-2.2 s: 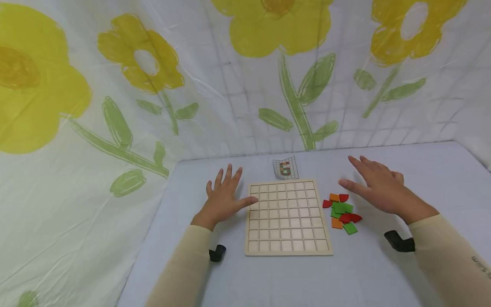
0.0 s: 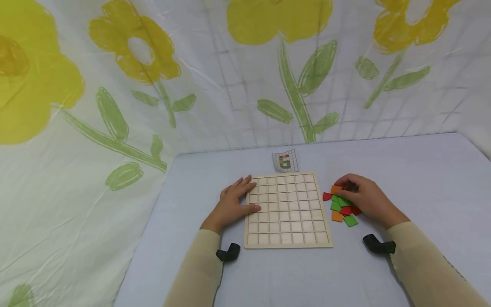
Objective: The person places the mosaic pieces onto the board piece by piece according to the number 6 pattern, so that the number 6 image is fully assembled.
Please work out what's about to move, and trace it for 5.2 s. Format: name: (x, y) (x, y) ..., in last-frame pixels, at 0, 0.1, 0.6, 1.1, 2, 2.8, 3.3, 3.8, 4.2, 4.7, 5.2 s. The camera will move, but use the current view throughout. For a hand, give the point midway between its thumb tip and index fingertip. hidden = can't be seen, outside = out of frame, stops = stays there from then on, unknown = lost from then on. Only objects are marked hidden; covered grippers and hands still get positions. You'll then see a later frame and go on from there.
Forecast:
orange square mosaic tile: (336, 190) (336, 190) (336, 189) (337, 188) (335, 185) (327, 186) (321, 189) (315, 191) (303, 187) (290, 178) (282, 174)
right hand: (332, 190) (333, 189) (333, 187) (334, 186) (333, 183) (326, 185) (319, 187) (313, 189) (301, 185) (288, 177) (280, 173)

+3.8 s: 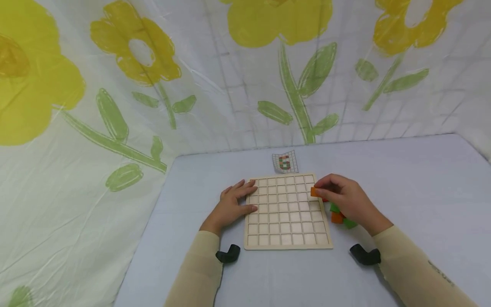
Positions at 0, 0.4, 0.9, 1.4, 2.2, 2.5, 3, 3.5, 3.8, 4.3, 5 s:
orange square mosaic tile: (315, 192) (303, 188) (290, 179) (282, 175) (281, 187) stops
right hand: (313, 191) (301, 186) (288, 178) (280, 174) (280, 185) (280, 186) (280, 187) (278, 184) (278, 181) (282, 170) (294, 157)

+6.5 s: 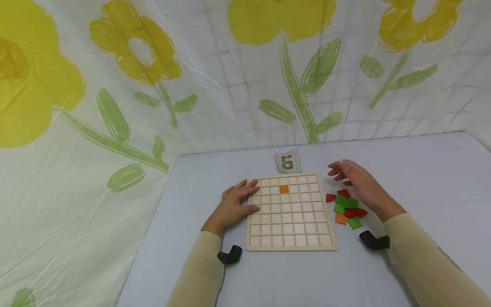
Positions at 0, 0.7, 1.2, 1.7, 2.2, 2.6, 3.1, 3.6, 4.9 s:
red quarter-circle mosaic tile: (330, 197) (330, 197) (330, 197) (330, 197) (332, 193) (331, 192) (331, 187) (332, 189) (325, 190)
right hand: (332, 165) (330, 177) (324, 191) (324, 197) (325, 194) (325, 194) (325, 190) (326, 187) (322, 187)

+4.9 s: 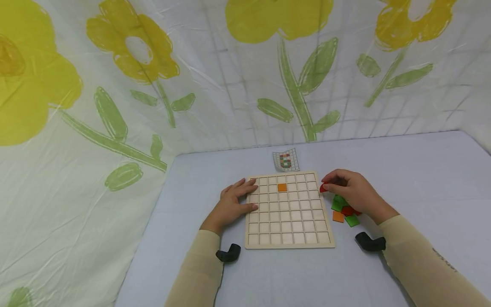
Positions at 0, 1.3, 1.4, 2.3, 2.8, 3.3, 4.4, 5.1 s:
red quarter-circle mosaic tile: (323, 188) (304, 194) (301, 193) (281, 182) (273, 183) (273, 186) stops
right hand: (320, 185) (301, 191) (299, 190) (279, 179) (271, 179) (270, 183) (269, 184) (267, 177)

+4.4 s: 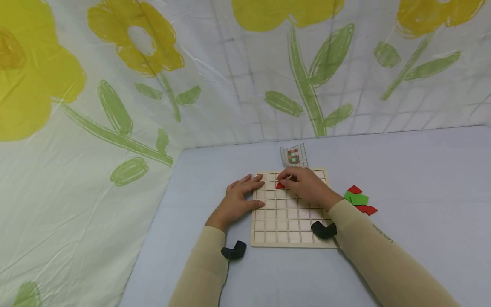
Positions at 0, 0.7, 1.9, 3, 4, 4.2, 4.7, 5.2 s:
right hand: (277, 181) (275, 174) (287, 151) (312, 152) (346, 162) (352, 163) (351, 174) (348, 187)

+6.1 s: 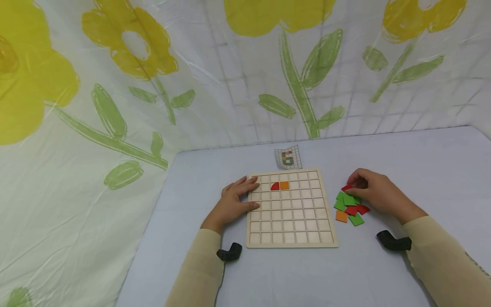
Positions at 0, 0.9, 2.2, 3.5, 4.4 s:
red quarter-circle mosaic tile: (348, 187) (347, 181) (346, 179) (337, 180) (317, 174)
right hand: (342, 189) (343, 184) (342, 180) (334, 179) (314, 173)

